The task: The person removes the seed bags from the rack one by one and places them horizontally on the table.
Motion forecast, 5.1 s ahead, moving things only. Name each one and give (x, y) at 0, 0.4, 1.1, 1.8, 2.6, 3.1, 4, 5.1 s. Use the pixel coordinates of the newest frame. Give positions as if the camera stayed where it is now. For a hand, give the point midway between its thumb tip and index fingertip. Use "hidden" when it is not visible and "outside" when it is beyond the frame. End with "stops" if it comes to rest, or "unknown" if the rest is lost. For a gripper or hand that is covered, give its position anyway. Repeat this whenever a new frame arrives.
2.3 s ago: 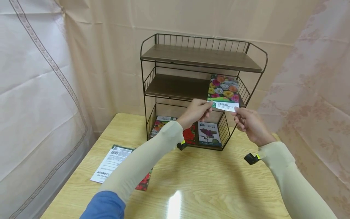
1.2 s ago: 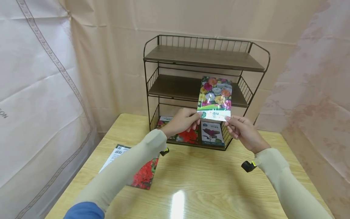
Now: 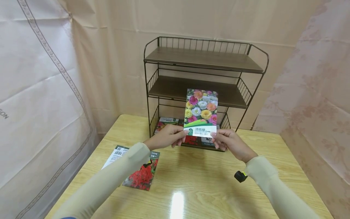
multicolored flower seed packet: (201, 113) (198, 117) (191, 127) (185, 138) (178, 150) (176, 157) (174, 167) (172, 169)
left hand: (186, 137) (182, 141) (175, 150) (169, 158) (163, 169) (161, 175) (159, 184) (157, 189)
right hand: (215, 139) (210, 143) (202, 152) (195, 161) (188, 171) (186, 178) (184, 189) (183, 194)

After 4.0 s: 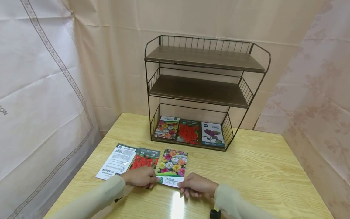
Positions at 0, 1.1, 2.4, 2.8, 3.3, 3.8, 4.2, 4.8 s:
left hand: (156, 184) (154, 188) (160, 140) (159, 136) (163, 138) stops
right hand: (181, 190) (179, 194) (182, 148) (178, 141) (175, 138) (173, 140) (174, 140) (178, 143)

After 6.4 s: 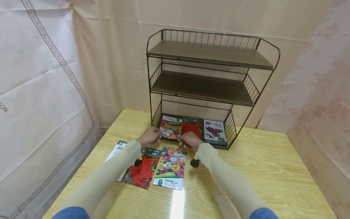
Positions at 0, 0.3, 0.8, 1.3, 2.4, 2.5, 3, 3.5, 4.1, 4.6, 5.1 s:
multicolored flower seed packet: (171, 128) (170, 128) (172, 131) (175, 134) (182, 145) (183, 146) (187, 152) (190, 158) (193, 166) (195, 171) (198, 174)
left hand: (162, 135) (161, 137) (162, 141) (164, 146) (170, 159) (171, 160) (177, 168) (179, 174) (181, 183) (182, 188) (184, 190)
right hand: (179, 139) (179, 139) (181, 143) (185, 147) (193, 161) (194, 162) (199, 168) (201, 174) (205, 183) (207, 189) (209, 194)

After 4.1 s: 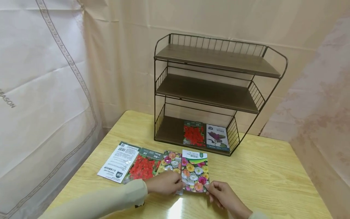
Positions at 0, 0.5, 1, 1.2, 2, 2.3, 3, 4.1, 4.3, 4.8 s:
multicolored flower seed packet: (195, 171) (197, 176) (200, 179) (201, 180) (202, 183) stops
left hand: (182, 188) (183, 193) (185, 195) (186, 196) (186, 200) (186, 197) (185, 165) (179, 143) stops
right hand: (207, 189) (209, 195) (211, 200) (213, 202) (215, 206) (216, 207) (218, 173) (205, 147) (202, 143) (201, 143)

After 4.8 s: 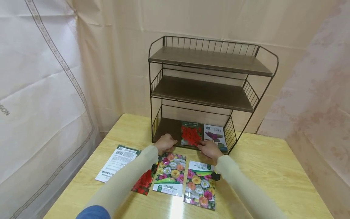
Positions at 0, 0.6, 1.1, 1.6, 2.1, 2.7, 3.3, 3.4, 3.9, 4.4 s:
red flower seed packet: (192, 134) (189, 135) (189, 134) (191, 135) (190, 136) (190, 136) (190, 138) (190, 138) (191, 141) (194, 145)
left hand: (177, 143) (176, 144) (177, 141) (179, 144) (177, 144) (179, 145) (179, 149) (180, 150) (182, 154) (185, 159)
right hand: (199, 143) (196, 149) (193, 149) (195, 147) (196, 149) (197, 149) (198, 152) (199, 153) (200, 155) (205, 161)

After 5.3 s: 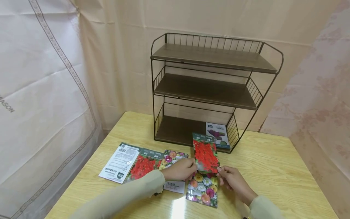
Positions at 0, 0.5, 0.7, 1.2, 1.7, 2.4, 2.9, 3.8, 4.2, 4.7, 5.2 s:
red flower seed packet: (206, 154) (213, 162) (216, 165) (225, 172) (231, 176) (234, 178) (237, 182) (236, 184) stops
left hand: (196, 169) (202, 179) (206, 183) (214, 191) (218, 196) (222, 200) (225, 202) (221, 194) (214, 172) (203, 153) (200, 146)
right hand: (218, 171) (225, 182) (229, 186) (237, 196) (244, 199) (249, 201) (251, 206) (256, 204) (251, 183) (236, 160) (230, 150)

